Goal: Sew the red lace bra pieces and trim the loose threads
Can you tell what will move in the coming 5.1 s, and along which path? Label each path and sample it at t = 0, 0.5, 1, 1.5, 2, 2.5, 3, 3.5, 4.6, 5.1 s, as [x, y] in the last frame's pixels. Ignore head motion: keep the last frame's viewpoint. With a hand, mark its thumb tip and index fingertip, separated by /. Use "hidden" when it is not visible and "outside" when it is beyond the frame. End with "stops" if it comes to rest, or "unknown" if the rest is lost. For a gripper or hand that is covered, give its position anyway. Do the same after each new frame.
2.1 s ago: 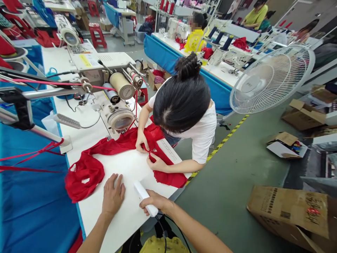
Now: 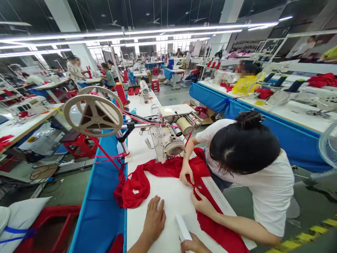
white handheld corded device: hidden [182, 232] [185, 235] [188, 238] [189, 237] [189, 237] [190, 237] [190, 237] [192, 234] [192, 233]
left hand: [160, 210]/[164, 201] [159, 210]/[163, 201] [162, 208]/[165, 199] [164, 206]/[166, 197] stops

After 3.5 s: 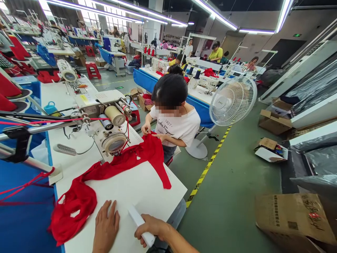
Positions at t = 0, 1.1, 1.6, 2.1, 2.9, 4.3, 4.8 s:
white handheld corded device: [141, 226] [143, 222] [143, 221] [137, 214] [139, 226] [161, 241] [164, 243]
left hand: [115, 212]/[116, 202] [117, 209]/[117, 200] [117, 210]/[117, 199] [116, 210]/[116, 197] [113, 212]/[114, 202] [116, 234]/[115, 220] outside/[114, 238]
right hand: [136, 238]/[137, 226] [137, 232]/[139, 231] [137, 233]/[139, 230] [138, 231]/[140, 227] [133, 238]/[135, 229] outside/[159, 243] outside/[160, 245]

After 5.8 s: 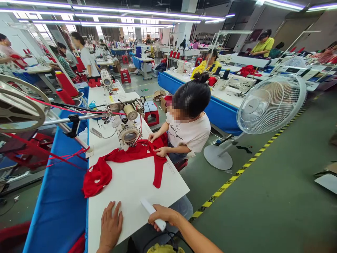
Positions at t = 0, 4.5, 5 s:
left hand: [119, 212]/[120, 201] [94, 234]/[96, 223] [39, 184]/[23, 181]

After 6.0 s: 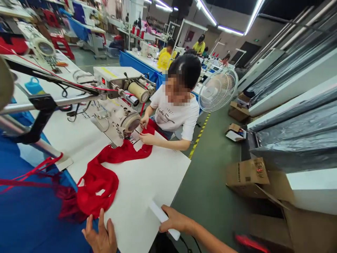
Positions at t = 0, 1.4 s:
left hand: [110, 218]/[102, 208] [107, 221]/[93, 214]

